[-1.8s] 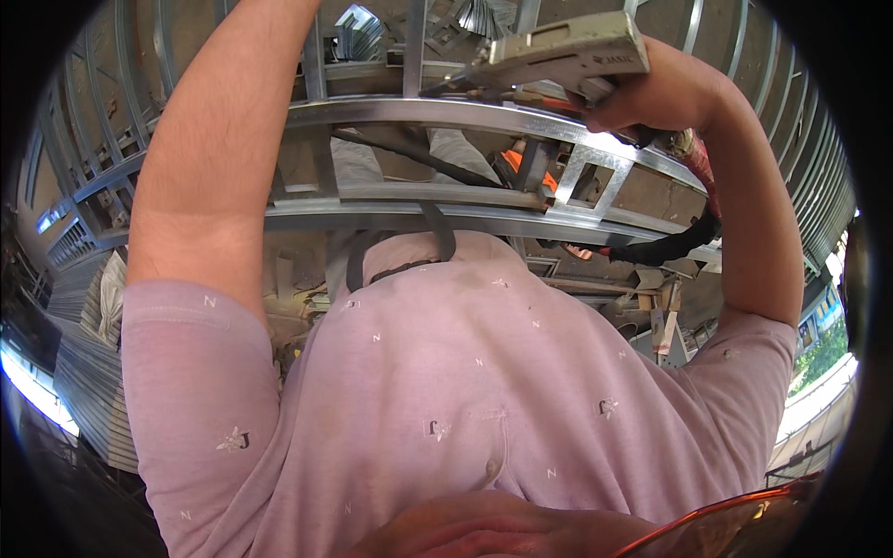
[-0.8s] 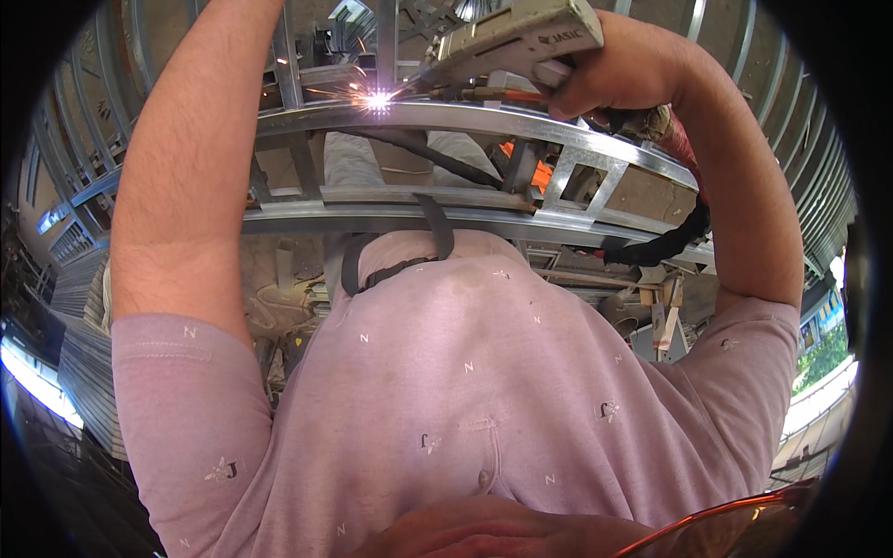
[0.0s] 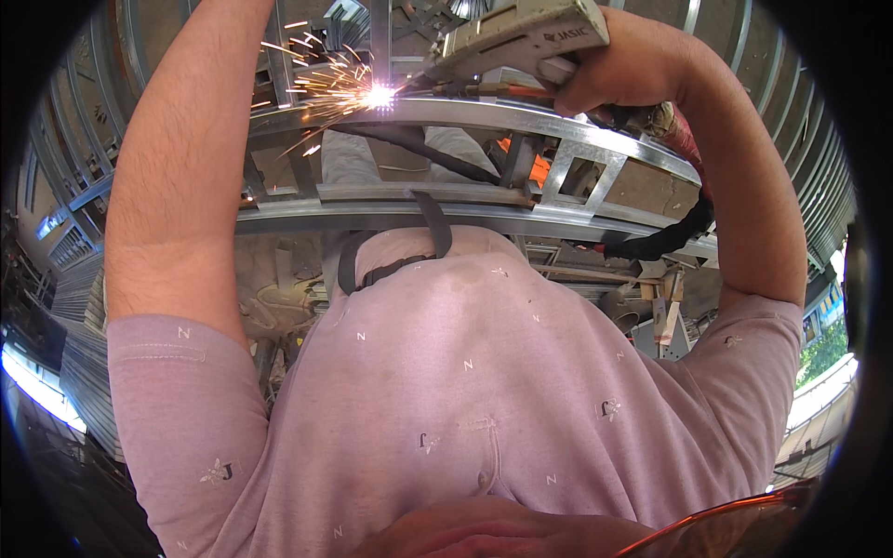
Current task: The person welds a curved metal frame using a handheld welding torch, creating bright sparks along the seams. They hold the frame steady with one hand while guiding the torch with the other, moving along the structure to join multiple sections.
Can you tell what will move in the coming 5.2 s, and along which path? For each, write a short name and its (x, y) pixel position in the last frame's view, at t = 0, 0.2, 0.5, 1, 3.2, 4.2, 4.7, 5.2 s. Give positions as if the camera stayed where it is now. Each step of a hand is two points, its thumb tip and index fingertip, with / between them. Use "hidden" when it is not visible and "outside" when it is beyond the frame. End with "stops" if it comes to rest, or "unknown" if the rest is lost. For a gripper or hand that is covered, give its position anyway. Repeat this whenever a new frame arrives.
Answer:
handheld welding torch with cable: (522, 38) (530, 40) (535, 40) (658, 75) (634, 83) (762, 261) (738, 170) (692, 112)
right hand: (561, 113)/(545, 33) (580, 119)/(533, 63) (579, 118)/(536, 68) (678, 155)/(659, 98) (658, 148)/(635, 105) (746, 320)/(749, 274) (746, 241)/(739, 191) (713, 181)/(695, 141)

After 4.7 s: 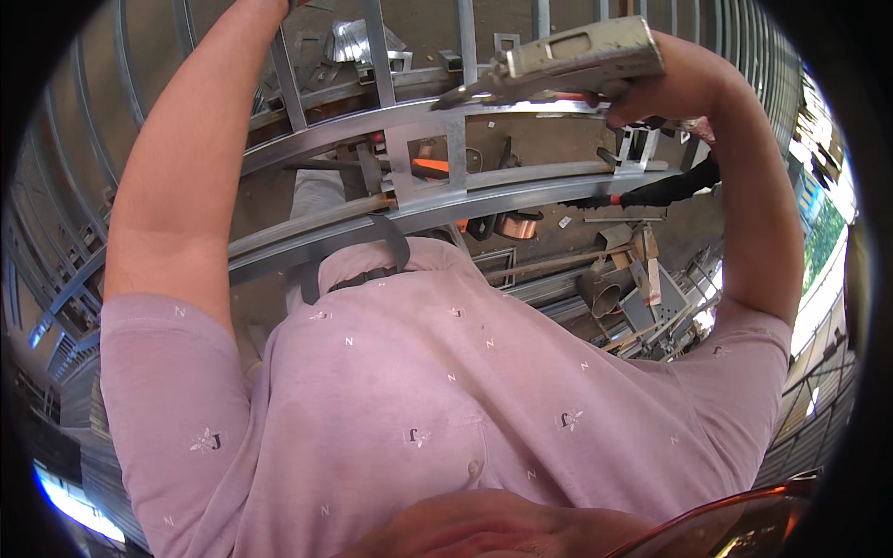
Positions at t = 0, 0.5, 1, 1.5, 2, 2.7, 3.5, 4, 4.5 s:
handheld welding torch with cable: (575, 59) (504, 37) (489, 37) (491, 37) (497, 34) (504, 39) (653, 103) (622, 69) (568, 42)
right hand: (626, 124)/(592, 80) (558, 87)/(527, 62) (545, 86)/(512, 62) (546, 87)/(511, 63) (546, 78)/(511, 68) (559, 88)/(522, 61) (673, 163)/(650, 121) (661, 125)/(639, 93) (617, 97)/(587, 73)

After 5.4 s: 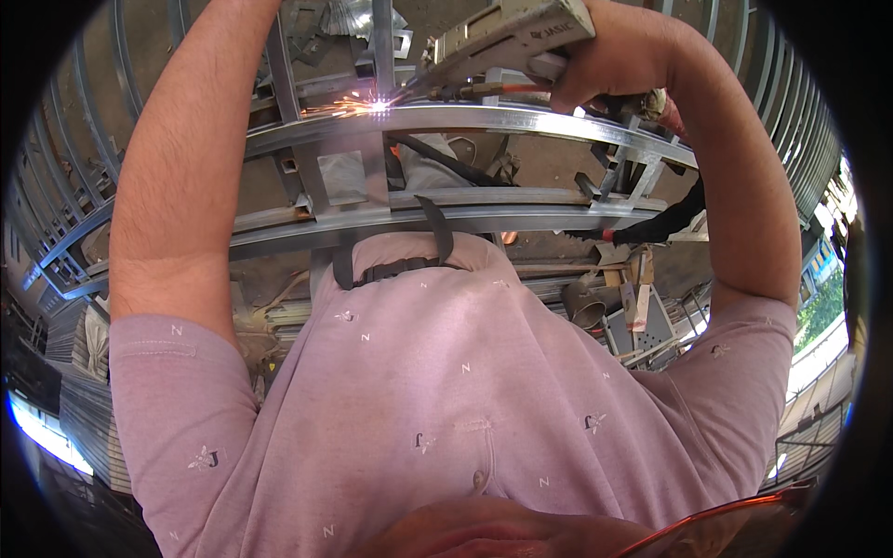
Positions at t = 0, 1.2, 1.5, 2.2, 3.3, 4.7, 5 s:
handheld welding torch with cable: (509, 36) (521, 38) (527, 38) (632, 75) (600, 65) (634, 80) (695, 115)
right hand: (570, 112)/(512, 67) (574, 107)/(529, 64) (583, 116)/(554, 70) (671, 150)/(647, 105) (642, 133)/(594, 89) (662, 142)/(628, 98) (706, 179)/(698, 135)

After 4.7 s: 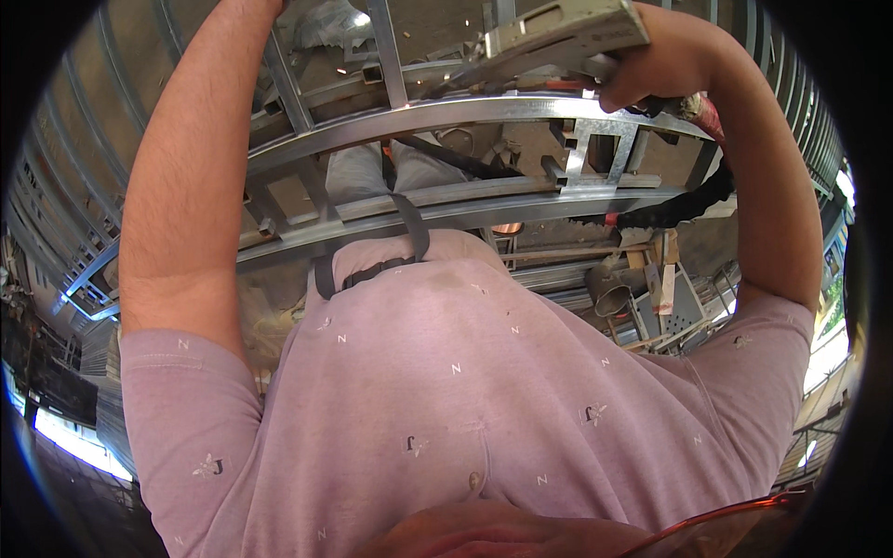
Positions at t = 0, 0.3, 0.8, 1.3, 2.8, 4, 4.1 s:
handheld welding torch with cable: (561, 36) (652, 62) (745, 224) (727, 108) (614, 41) (623, 40) (624, 41)
right hand: (611, 104)/(562, 60) (680, 142)/(663, 87) (727, 293)/(736, 237) (749, 182)/(739, 131) (650, 106)/(574, 57) (656, 103)/(581, 44) (659, 105)/(582, 46)

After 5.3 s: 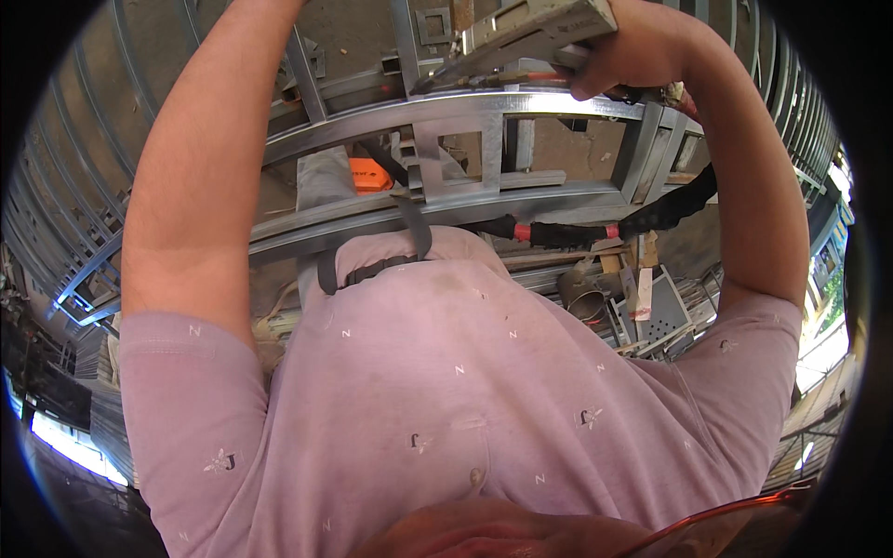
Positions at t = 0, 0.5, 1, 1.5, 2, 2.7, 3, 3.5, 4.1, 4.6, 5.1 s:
handheld welding torch with cable: (534, 29) (526, 29) (530, 31) (534, 33) (544, 36) (724, 137) (800, 162) (642, 68) (621, 57) (621, 59) (632, 64)
right hand: (579, 100)/(531, 57) (579, 96)/(515, 57) (579, 93)/(496, 53) (595, 102)/(567, 60) (600, 103)/(555, 51) (721, 215)/(716, 167) (771, 239)/(771, 195) (675, 142)/(642, 96) (657, 124)/(605, 77) (652, 124)/(599, 74) (654, 123)/(596, 67)

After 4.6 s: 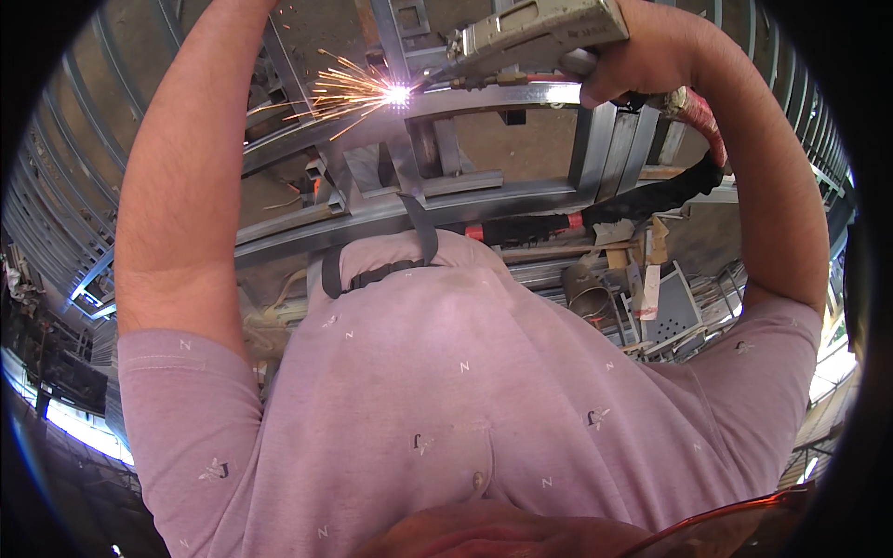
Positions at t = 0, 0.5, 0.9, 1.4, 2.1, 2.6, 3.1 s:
handheld welding torch with cable: (541, 32) (549, 35) (557, 37) (580, 41) (788, 402) (696, 456) (453, 296)
right hand: (590, 110)/(518, 55) (587, 108)/(503, 47) (595, 112)/(516, 54) (622, 121)/(576, 63) (742, 425)/(762, 393) (622, 477)/(664, 416) (434, 320)/(432, 284)

